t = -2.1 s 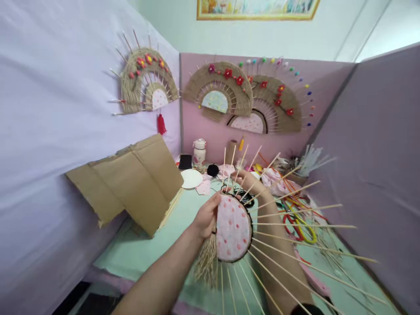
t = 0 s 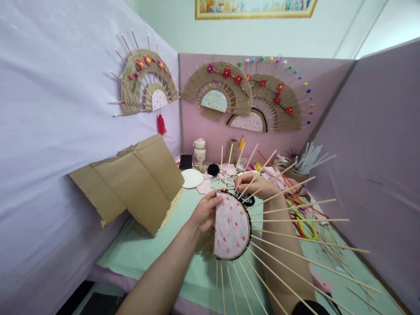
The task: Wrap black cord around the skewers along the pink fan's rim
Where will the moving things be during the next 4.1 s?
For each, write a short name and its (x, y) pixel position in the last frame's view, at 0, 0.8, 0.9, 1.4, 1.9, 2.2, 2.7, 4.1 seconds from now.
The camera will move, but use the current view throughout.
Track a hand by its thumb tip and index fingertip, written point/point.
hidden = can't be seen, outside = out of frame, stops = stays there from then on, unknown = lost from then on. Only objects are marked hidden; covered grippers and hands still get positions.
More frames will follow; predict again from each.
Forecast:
pink dotted fan with wooden skewers: (231, 226) (232, 226) (232, 227) (234, 228) (234, 227) (232, 226) (219, 218) (220, 220)
black cord: (231, 185) (238, 175) (239, 174) (238, 172) (242, 174) (239, 184) (223, 186) (235, 176)
left hand: (224, 197)/(225, 192) (226, 199)/(226, 196) (226, 199)/(226, 196) (229, 201)/(229, 198) (229, 200)/(229, 199) (226, 198)/(226, 196) (213, 192)/(215, 183) (216, 196)/(218, 186)
right hand: (236, 189)/(238, 191) (254, 157)/(255, 161) (253, 156)/(253, 156) (250, 154)/(249, 152) (259, 155)/(261, 155) (255, 162)/(260, 164) (224, 187)/(225, 188) (259, 164)/(260, 167)

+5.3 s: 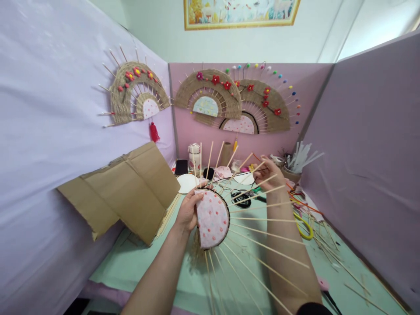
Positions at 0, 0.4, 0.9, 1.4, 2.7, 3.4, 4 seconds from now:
pink dotted fan with wooden skewers: (213, 218) (205, 208) (208, 209) (208, 208) (210, 218) stops
black cord: (233, 178) (223, 191) (220, 188) (217, 184) (220, 185) (233, 183) (237, 171)
left hand: (205, 194)/(205, 184) (192, 187)/(191, 178) (195, 188)/(194, 179) (196, 188)/(194, 180) (206, 206)/(206, 195) (205, 205)/(203, 190) (207, 203)/(207, 192)
right hand: (261, 160)/(263, 160) (228, 202)/(225, 198) unknown

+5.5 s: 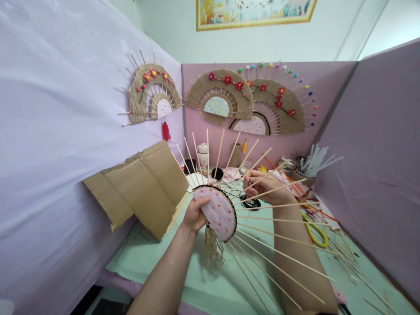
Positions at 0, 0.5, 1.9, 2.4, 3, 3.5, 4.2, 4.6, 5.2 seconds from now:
pink dotted fan with wooden skewers: (217, 212) (219, 213) (213, 210) (209, 203) (223, 207) (227, 202) (234, 216) (228, 212) (220, 214)
black cord: (235, 191) (239, 192) (245, 179) (247, 188) (248, 198) (256, 201) (255, 200) (248, 210) (241, 217)
left hand: (209, 197)/(210, 191) (209, 200)/(212, 193) (205, 195)/(209, 189) (198, 190)/(204, 186) (210, 191)/(219, 190) (217, 194)/(221, 192) (227, 208)/(229, 204) (221, 203)/(223, 199) (215, 205)/(222, 197)
right hand: (248, 180)/(247, 182) (251, 181)/(252, 181) (271, 168)/(270, 171) unknown

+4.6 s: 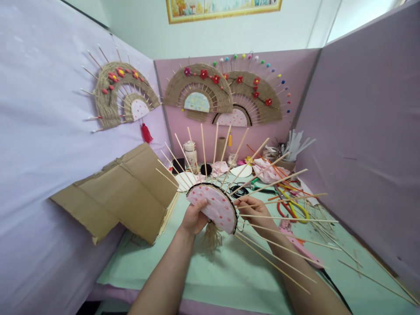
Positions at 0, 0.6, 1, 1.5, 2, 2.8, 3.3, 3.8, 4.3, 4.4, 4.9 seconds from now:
pink dotted fan with wooden skewers: (215, 206) (207, 209) (207, 209) (204, 213) (209, 211) (201, 205) (207, 204) (216, 203) (218, 208) (216, 208) (210, 205)
black cord: (234, 201) (228, 209) (231, 214) (232, 211) (254, 196) (234, 196) (229, 219) (237, 202) stops
left hand: (207, 199)/(209, 195) (201, 201)/(208, 193) (201, 203)/(208, 188) (197, 204)/(205, 186) (204, 204)/(213, 193) (193, 198)/(199, 188) (199, 198)/(203, 185) (208, 198)/(213, 194) (214, 202)/(217, 198) (212, 200)/(215, 197) (203, 197)/(212, 190)
right hand: (238, 202)/(234, 205) (232, 217)/(229, 222) (229, 222)/(229, 230) (239, 218)/(237, 224) (293, 186)/(290, 199) (268, 192)/(272, 201) (232, 215)/(240, 219) (231, 216)/(231, 216) (227, 215)/(228, 216) (228, 214)/(229, 215) (258, 193)/(263, 203)

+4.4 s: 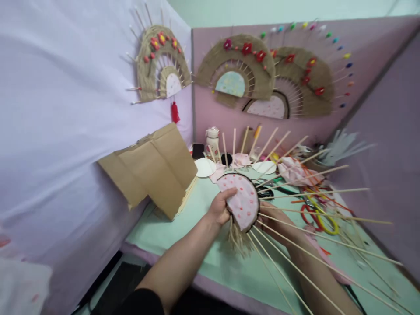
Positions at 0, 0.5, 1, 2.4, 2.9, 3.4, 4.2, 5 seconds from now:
pink dotted fan with wooden skewers: (241, 199) (236, 195) (235, 194) (231, 189) (228, 185) (236, 185) (241, 186) (242, 189)
black cord: (264, 195) (267, 197) (263, 200) (292, 205) (261, 200) (267, 190) (276, 201) (297, 195)
left hand: (237, 191)/(241, 188) (231, 186)/(239, 180) (226, 183)/(236, 180) (228, 181)/(231, 178) (222, 176)/(226, 176) (230, 179)/(232, 179) (241, 191)/(240, 184) (242, 191)/(238, 181)
right hand: (255, 207)/(256, 209) (296, 193)/(299, 205) (276, 195)/(280, 202) (336, 195)/(330, 188) (270, 212)/(272, 219) (258, 225)/(260, 186) (278, 211)/(273, 201) (358, 193)/(349, 208)

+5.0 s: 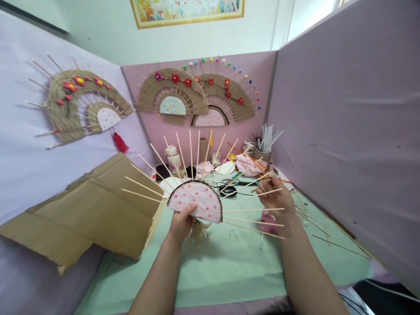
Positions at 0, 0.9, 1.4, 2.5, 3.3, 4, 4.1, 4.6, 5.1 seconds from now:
pink dotted fan with wooden skewers: (196, 200) (189, 199) (189, 197) (184, 194) (183, 195) (183, 194) (183, 194) (184, 194) (192, 195)
black cord: (240, 189) (236, 183) (229, 192) (226, 191) (236, 185) (233, 184) (231, 186) (215, 215) (220, 213)
left hand: (195, 203)/(192, 194) (188, 199)/(185, 194) (188, 198)/(185, 194) (183, 196)/(182, 193) (182, 196)/(177, 191) (182, 196)/(178, 192) (182, 196)/(179, 193) (183, 196)/(182, 193) (191, 198)/(189, 192)
right hand: (272, 173)/(273, 187) (271, 177)/(268, 184) (239, 195)/(242, 197) (235, 194)/(235, 197) (268, 176)/(264, 174) (258, 178)/(255, 181) (248, 183)/(248, 186) (215, 225)/(214, 226) (220, 215)/(216, 199)

